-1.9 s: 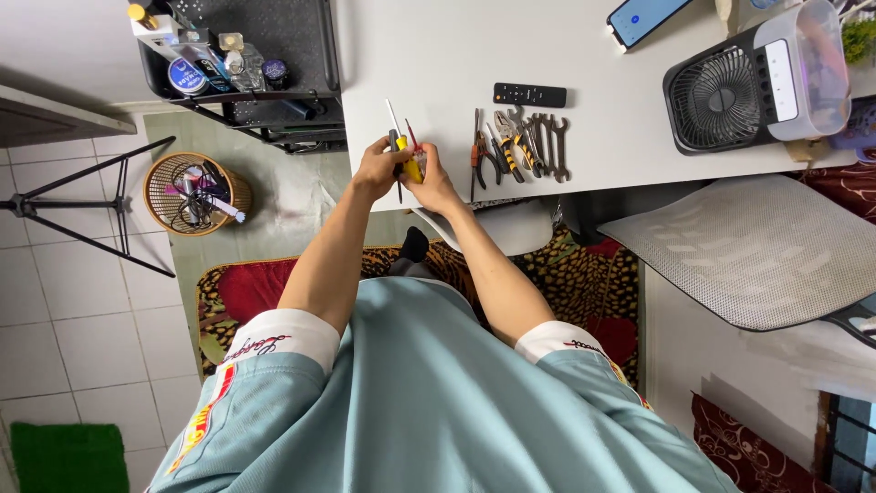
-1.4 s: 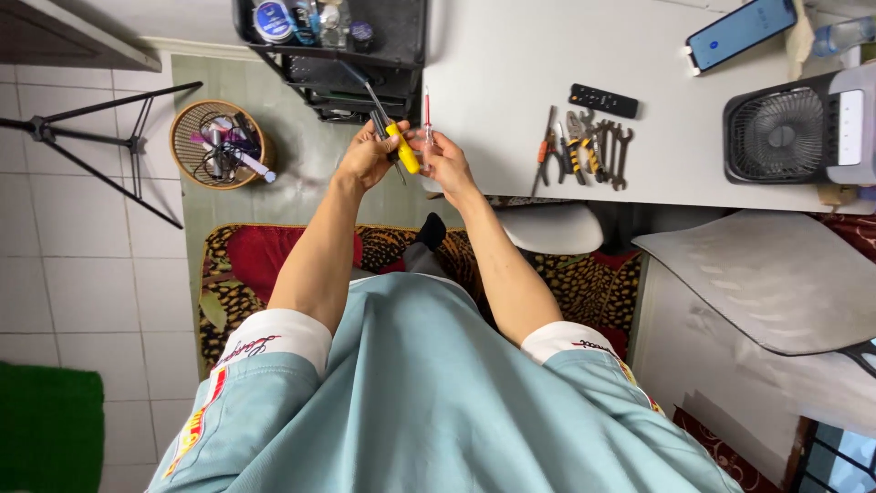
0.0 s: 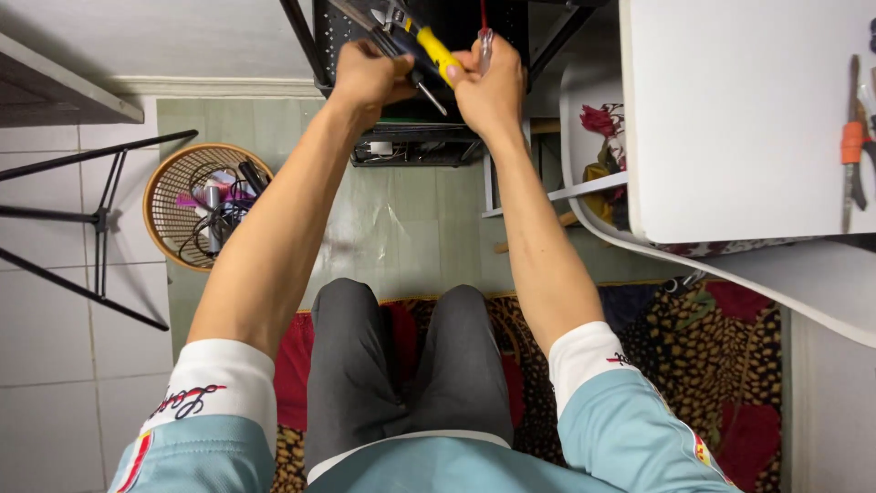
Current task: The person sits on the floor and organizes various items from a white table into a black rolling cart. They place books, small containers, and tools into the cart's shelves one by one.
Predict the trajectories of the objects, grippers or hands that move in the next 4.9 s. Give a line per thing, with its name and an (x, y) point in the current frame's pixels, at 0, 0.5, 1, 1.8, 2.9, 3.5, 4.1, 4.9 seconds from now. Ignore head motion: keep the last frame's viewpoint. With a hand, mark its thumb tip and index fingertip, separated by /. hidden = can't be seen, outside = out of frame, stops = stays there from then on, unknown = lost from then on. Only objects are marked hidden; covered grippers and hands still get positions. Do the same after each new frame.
yellow-handled screwdriver: (427, 44) (448, 30) (463, 20) (464, 38) outside stops
right hand: (452, 66)/(470, 61) (471, 32)/(475, 42) (478, 28)/(488, 21) (489, 27)/(495, 6) (436, 90)/(490, 44) (493, 100)/(642, 1) (873, 118)/outside (864, 127)/outside

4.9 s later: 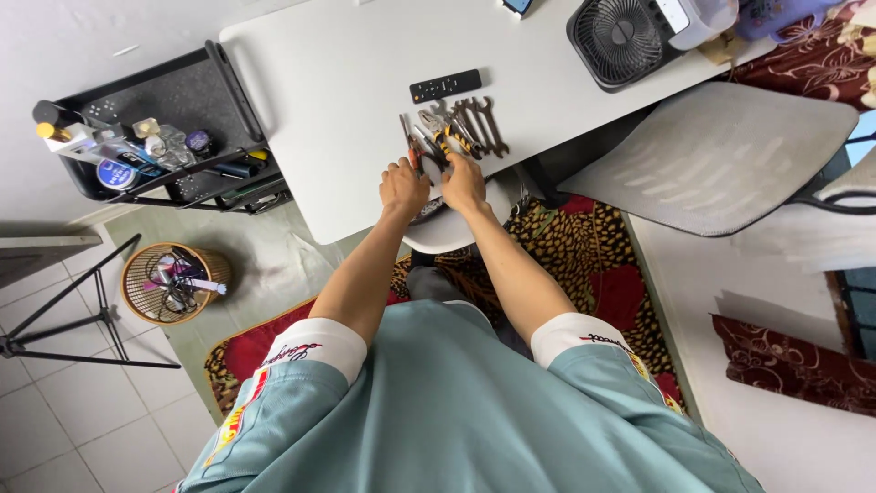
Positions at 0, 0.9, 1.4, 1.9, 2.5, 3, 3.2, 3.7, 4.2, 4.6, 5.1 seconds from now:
orange-handled screwdriver: (412, 155) (378, 156) (318, 159) (258, 195) (286, 224) (286, 181) (271, 183) hidden hidden hidden (243, 166)
dark red-and-black pliers: (423, 151) (404, 148) (332, 151) (279, 188) (289, 224) (288, 183) hidden hidden hidden hidden hidden
thin black precision screwdriver: (431, 145) (381, 138) (353, 134) (295, 190) (288, 212) (301, 179) hidden hidden hidden hidden hidden
left hand: (427, 179)/(406, 168) (384, 163)/(390, 163) (331, 160)/(334, 154) (268, 206)/(270, 196) (295, 229)/(291, 229) (294, 183)/(290, 193) (286, 186)/(276, 191) (284, 174)/(270, 177) (279, 189)/(268, 189) (280, 183)/(263, 178) (299, 176)/(281, 168)
right hand: (446, 173)/(448, 156) (414, 166)/(422, 166) (353, 157)/(362, 156) (304, 206)/(305, 200) (297, 242)/(308, 226) (309, 190)/(306, 171) (312, 165)/(307, 146) (323, 130)/(315, 121) (317, 130)/(312, 118) (309, 127)/(308, 121) (298, 141)/(294, 128)

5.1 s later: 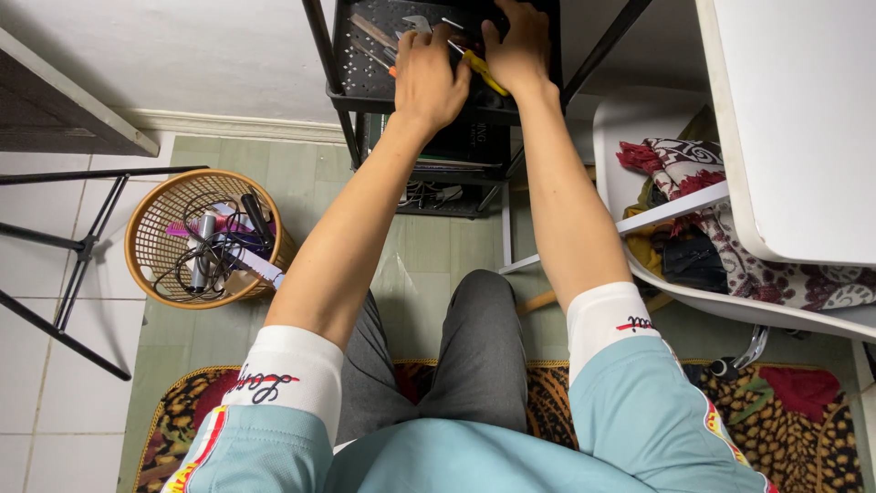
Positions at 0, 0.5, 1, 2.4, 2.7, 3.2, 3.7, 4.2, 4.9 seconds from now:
left hand: (464, 63)/(445, 32) (466, 78)/(442, 35) (451, 92)/(422, 52) outside outside/(802, 15) outside/(788, 95) outside outside outside
right hand: (489, 25)/outside (488, 64)/(505, 27) (491, 92)/(502, 43) outside outside (856, 118)/outside outside (852, 90)/(874, 76) (849, 73)/(875, 46)

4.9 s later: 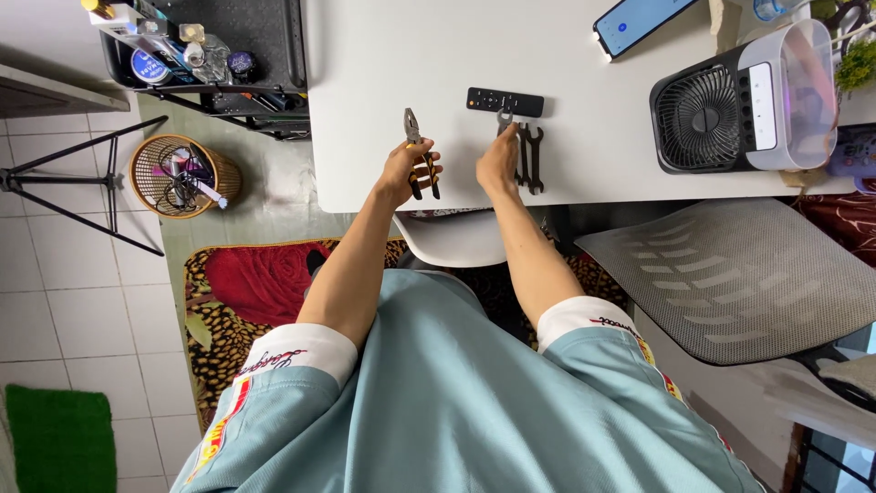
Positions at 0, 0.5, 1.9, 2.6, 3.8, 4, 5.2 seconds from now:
yellow-and-black pliers: (418, 153) (424, 157) (295, 178) (296, 170) (318, 163) (315, 160) (319, 152)
bunch of steel wrenches: (505, 131) (507, 144) (293, 180) (298, 172) hidden hidden hidden
left hand: (429, 143)/(431, 148) (434, 146)/(437, 151) (323, 177)/(322, 168) (313, 162)/(308, 159) (324, 163)/(316, 152) (320, 159)/(312, 148) (324, 150)/(323, 145)
right hand: (493, 146)/(510, 127) (497, 154)/(512, 151) (326, 187)/(333, 176) (328, 174)/(330, 181) (326, 122)/(328, 111) (327, 115)/(324, 101) (363, 83)/(357, 74)

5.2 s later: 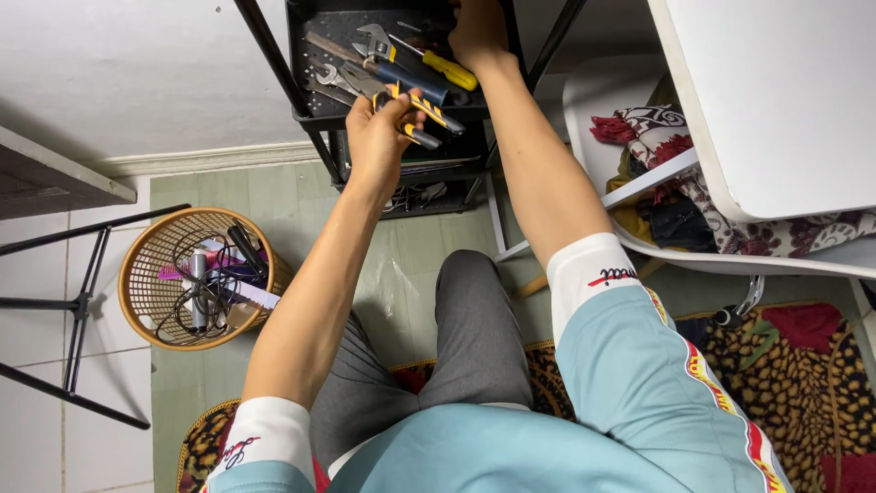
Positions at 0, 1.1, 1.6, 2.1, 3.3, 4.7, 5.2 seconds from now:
yellow-and-black pliers: (393, 100) (431, 40) (427, 45) hidden hidden hidden hidden
left hand: (401, 96)/(399, 90) (435, 91)/(410, 61) (391, 63)/(364, 39) (381, 46)/(363, 47) outside outside outside
right hand: (457, 20)/(449, 2) (439, 59)/(454, 41) (420, 55)/(438, 24) (400, 52)/(416, 30) outside (829, 47)/(866, 21) (850, 56)/outside

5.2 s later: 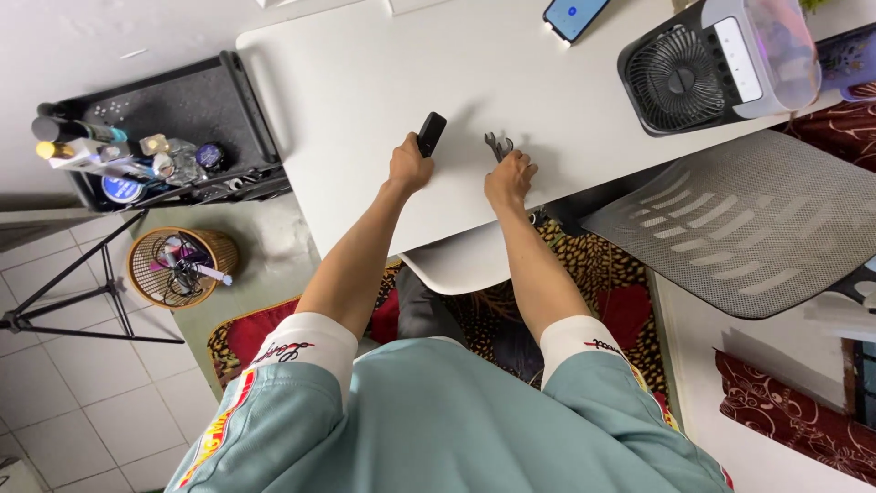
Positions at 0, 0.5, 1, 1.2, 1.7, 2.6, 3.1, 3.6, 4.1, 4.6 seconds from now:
pair of dark wrenches: (502, 153) (392, 207) (292, 220) (284, 215) hidden hidden hidden hidden hidden hidden
black remote control: (426, 142) (364, 219) (282, 243) (279, 241) (288, 204) (280, 206) (286, 198) (264, 187) hidden hidden
left hand: (419, 162)/(417, 145) (379, 216)/(374, 211) (302, 228)/(302, 221) (298, 227)/(288, 220) (291, 185)/(290, 186) (266, 189)/(271, 190) (265, 185)/(266, 180) (268, 173)/(270, 178) (278, 179)/(267, 166) (278, 174)/(263, 162)
right hand: (497, 177)/(515, 161) (407, 206)/(409, 212) (323, 214)/(327, 218) (314, 205)/(320, 209) (310, 161)/(312, 144) (305, 119)/(313, 115) (293, 132)/(305, 129) (299, 138)/(308, 132) (290, 130)/(297, 123) (287, 138)/(290, 131)

